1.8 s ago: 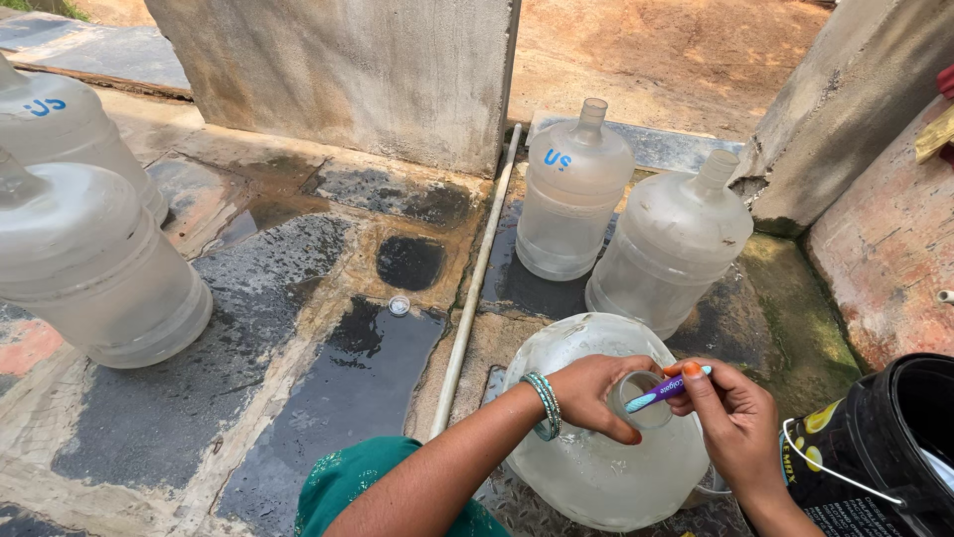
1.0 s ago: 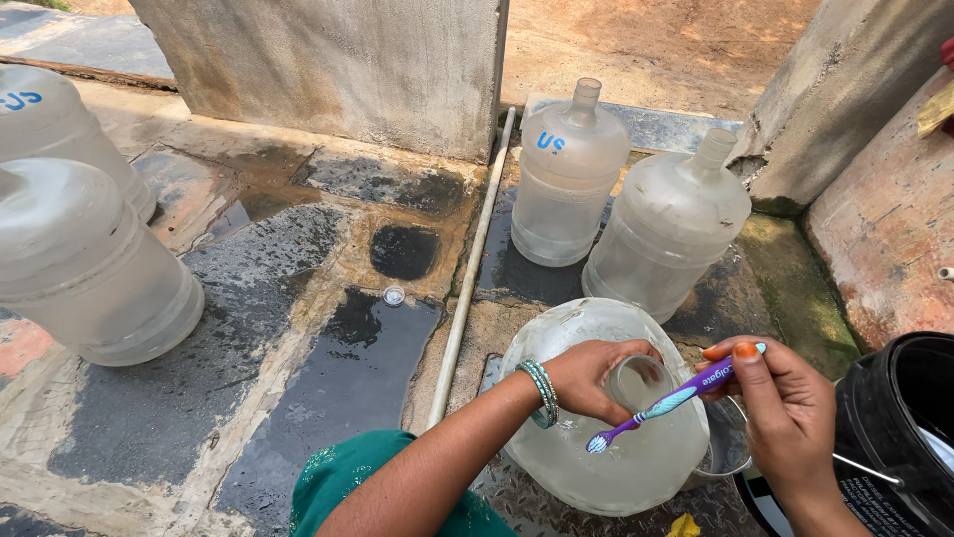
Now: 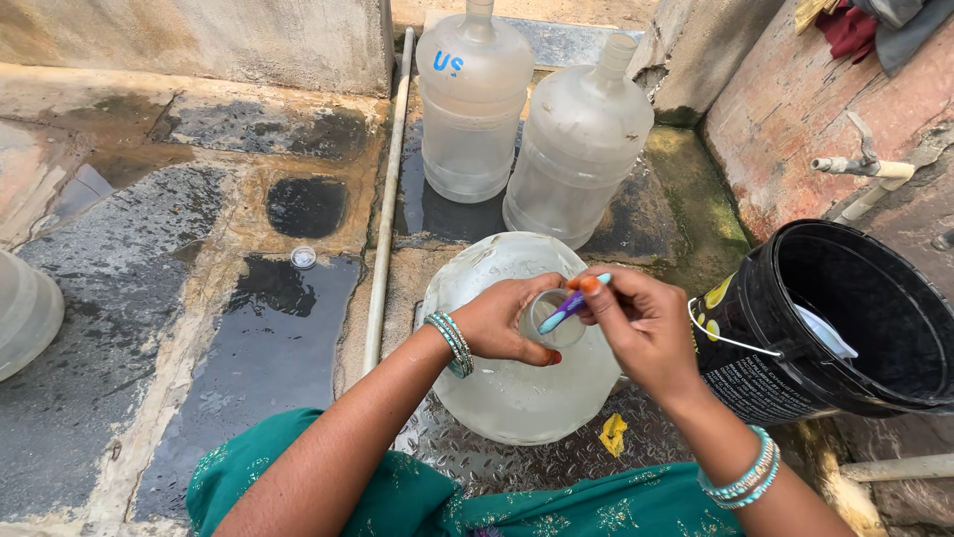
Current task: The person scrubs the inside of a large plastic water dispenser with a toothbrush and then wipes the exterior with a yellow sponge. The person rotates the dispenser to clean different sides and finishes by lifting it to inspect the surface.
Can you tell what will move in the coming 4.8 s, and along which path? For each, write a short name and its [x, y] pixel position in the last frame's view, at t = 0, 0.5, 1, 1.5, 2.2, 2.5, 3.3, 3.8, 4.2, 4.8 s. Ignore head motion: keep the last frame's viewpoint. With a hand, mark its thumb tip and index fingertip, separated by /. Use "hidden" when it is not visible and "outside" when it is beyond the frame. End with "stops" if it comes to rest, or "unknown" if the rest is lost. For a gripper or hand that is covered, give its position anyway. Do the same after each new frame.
purple and teal toothbrush: [562, 313] [556, 313] [559, 317] [560, 316] [605, 317] [563, 330] [639, 335] [624, 329] [588, 320] [621, 311]
left hand: [554, 365]/[571, 300] [554, 362]/[570, 293] [551, 358]/[566, 300] [551, 361]/[565, 305] [547, 370]/[568, 311] [550, 372]/[573, 310] [548, 370]/[569, 315] [558, 353]/[553, 288] [547, 373]/[562, 305] [522, 351]/[562, 301]
right hand: [591, 283]/[579, 279] [585, 279]/[569, 276] [582, 290]/[572, 285] [576, 280]/[568, 285] [655, 295]/[631, 303] [562, 294]/[554, 302] [694, 342]/[662, 345] [675, 330]/[647, 331] [625, 293]/[603, 304] [671, 283]/[644, 292]

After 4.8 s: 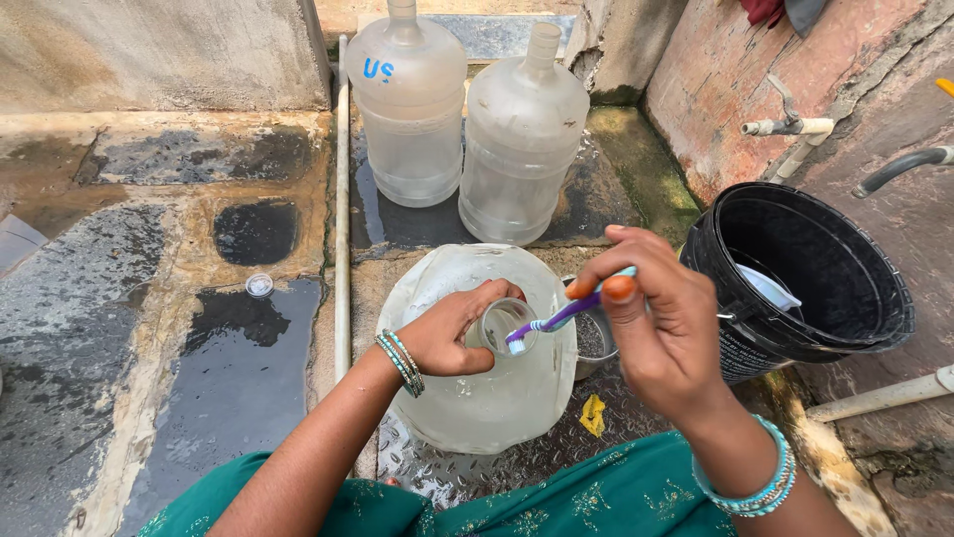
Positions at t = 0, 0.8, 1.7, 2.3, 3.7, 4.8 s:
purple and teal toothbrush: [565, 313] [510, 317] [508, 319] [547, 313] [525, 315] [577, 317]
left hand: [485, 360]/[520, 304] [481, 359]/[510, 306] [479, 358]/[522, 289] [490, 368]/[517, 310] [516, 369]/[530, 297] [485, 366]/[523, 311]
right hand: [608, 279]/[587, 290] [513, 284]/[514, 299] [498, 299]/[510, 301] [555, 278]/[550, 283] [534, 281]/[532, 283] [609, 287]/[596, 297]

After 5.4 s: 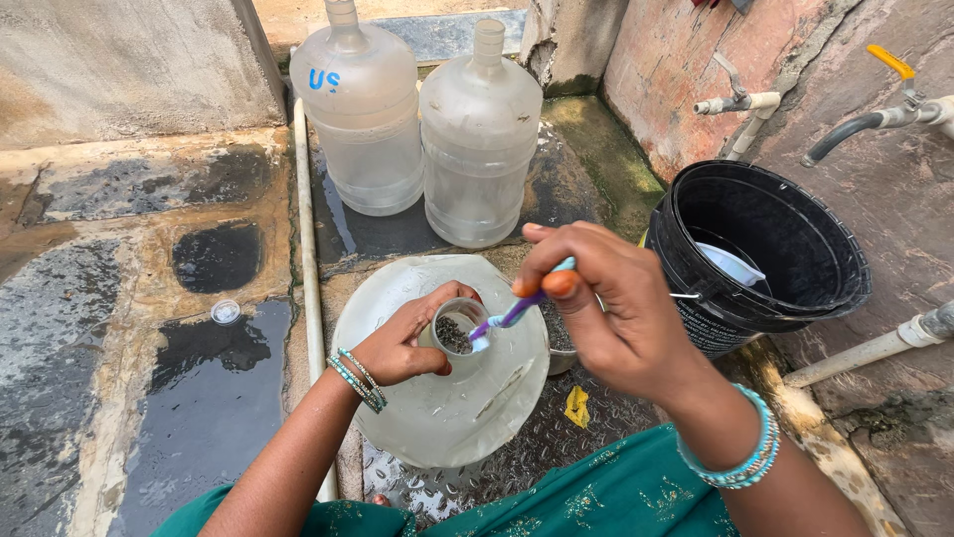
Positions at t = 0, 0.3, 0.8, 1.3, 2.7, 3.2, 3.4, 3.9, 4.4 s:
purple and teal toothbrush: [516, 309] [473, 324] [469, 332] [476, 335] [475, 306] [474, 304] [472, 304] [472, 309] [468, 311]
left hand: [445, 372]/[476, 312] [446, 376]/[481, 296] [446, 379]/[482, 303] [443, 379]/[482, 290] [476, 373]/[464, 283] [466, 372]/[464, 292] [474, 369]/[465, 290] [444, 365]/[465, 292] [459, 361]/[466, 287]
right hand: [541, 276]/[535, 287] [464, 295]/[471, 304] [457, 309]/[467, 320] [462, 309]/[468, 314] [493, 275]/[487, 279] [483, 273]/[485, 280] [469, 257]/[475, 273] [464, 271]/[470, 284] [470, 278]/[472, 289]

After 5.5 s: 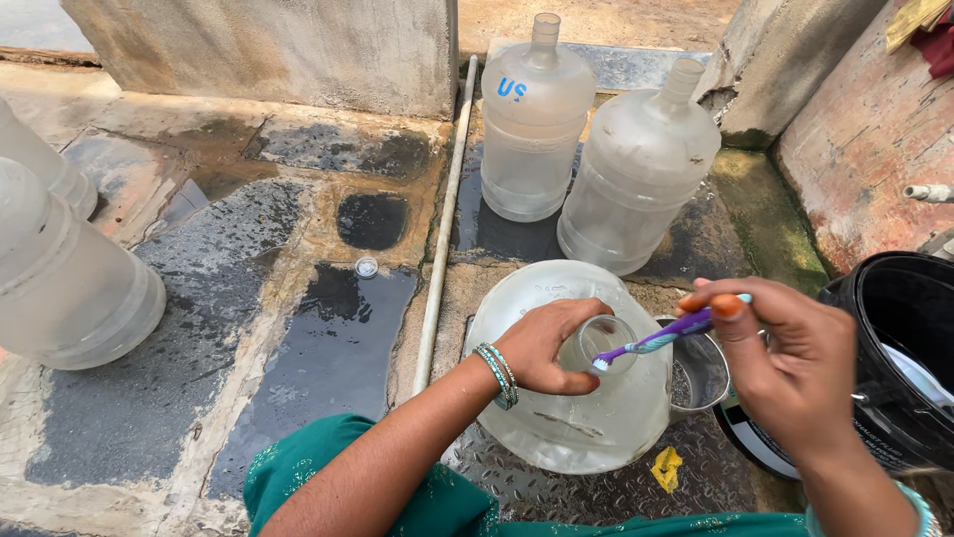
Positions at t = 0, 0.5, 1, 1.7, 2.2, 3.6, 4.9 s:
large translucent plastic water jug: [568, 367] [565, 365] [548, 365] [547, 361] [542, 353] [543, 360] [552, 362]
purple and teal toothbrush: [666, 334] [648, 325] [645, 323] [664, 314] [658, 307] [633, 321] [627, 327]
left hand: [589, 383]/[607, 319] [608, 388]/[609, 316] [590, 394]/[613, 326] [591, 382]/[603, 312] [590, 369]/[595, 302] [596, 385]/[606, 317] [595, 392]/[613, 315]
right hand: [716, 300]/[697, 301] [692, 288]/[673, 292] [695, 297]/[674, 292] [740, 270]/[709, 280] [736, 266]/[704, 276] [694, 283]/[665, 290] [666, 286]/[642, 301]

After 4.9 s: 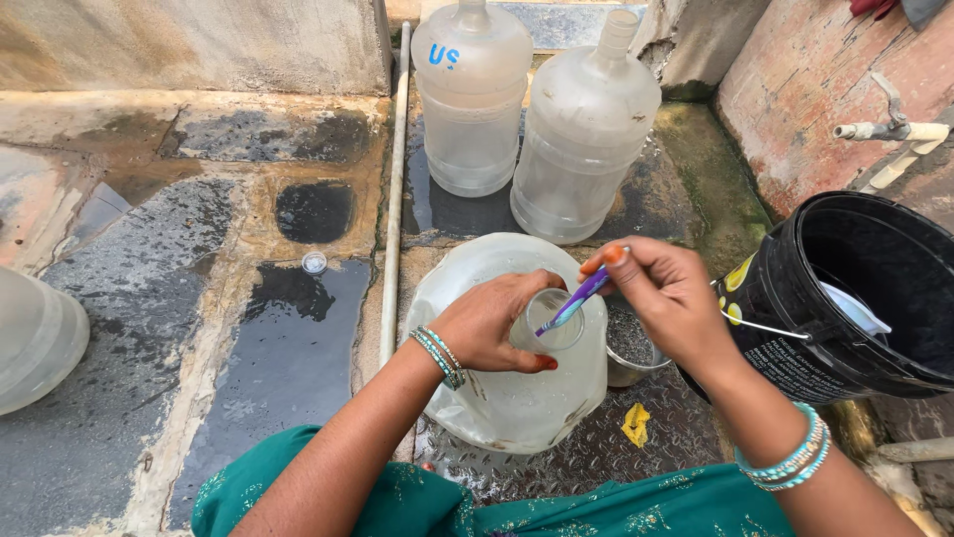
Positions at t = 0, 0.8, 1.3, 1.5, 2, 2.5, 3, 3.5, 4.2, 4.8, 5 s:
purple and teal toothbrush: [577, 298] [598, 287] [618, 287] [593, 306] [592, 312] [596, 313] [576, 319] [574, 319] [609, 365] [581, 346] [570, 330]
left hand: [552, 369]/[563, 285] [519, 369]/[530, 302] [521, 368]/[527, 297] [540, 372]/[545, 295] [544, 385]/[549, 308] [553, 369]/[546, 290] [554, 369]/[549, 286] [556, 363]/[542, 278] [530, 365]/[555, 301] stops
right hand: [613, 251]/[590, 268] [671, 212]/[638, 231] [703, 229]/[663, 248] [630, 257]/[609, 280] [623, 271]/[613, 292] [628, 278]/[614, 279] [606, 297]/[596, 290] [596, 287]/[583, 284] [660, 374]/[640, 347] [631, 348]/[615, 338] [601, 305]/[586, 304]

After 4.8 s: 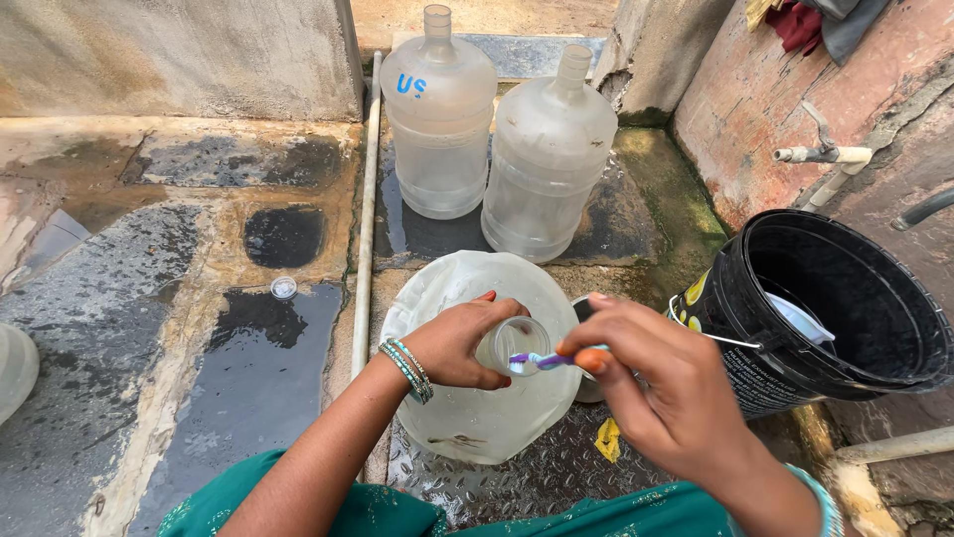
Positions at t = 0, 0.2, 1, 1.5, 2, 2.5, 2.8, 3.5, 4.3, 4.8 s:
large translucent plastic water jug: [481, 357] [481, 358] [475, 331] [493, 299] [474, 294] [466, 337] [455, 360] [463, 356] [461, 340] [413, 324]
purple and teal toothbrush: [549, 359] [539, 345] [636, 267] [608, 350] stops
small yellow sponge: [608, 439] [608, 439] [608, 439] [612, 433] [631, 412] [582, 323] [558, 314] [545, 323] [585, 280] [493, 285]
left hand: [505, 386]/[528, 319] [502, 385]/[527, 321] [517, 362]/[522, 299] [540, 331]/[535, 282] [518, 317]/[516, 272] [548, 322]/[537, 304] [543, 347]/[532, 330] [536, 307]/[532, 300] [528, 303]/[522, 275] [434, 271]/[428, 265]
right hand: [592, 359]/[578, 351] [565, 320]/[552, 320] [660, 227]/[653, 240] [597, 440]/[613, 451] [648, 403]/[643, 398] [622, 316]/[609, 307] [581, 293]/[568, 288] [573, 300]/[570, 287] [573, 272]/[578, 265] [478, 333]/[502, 283]

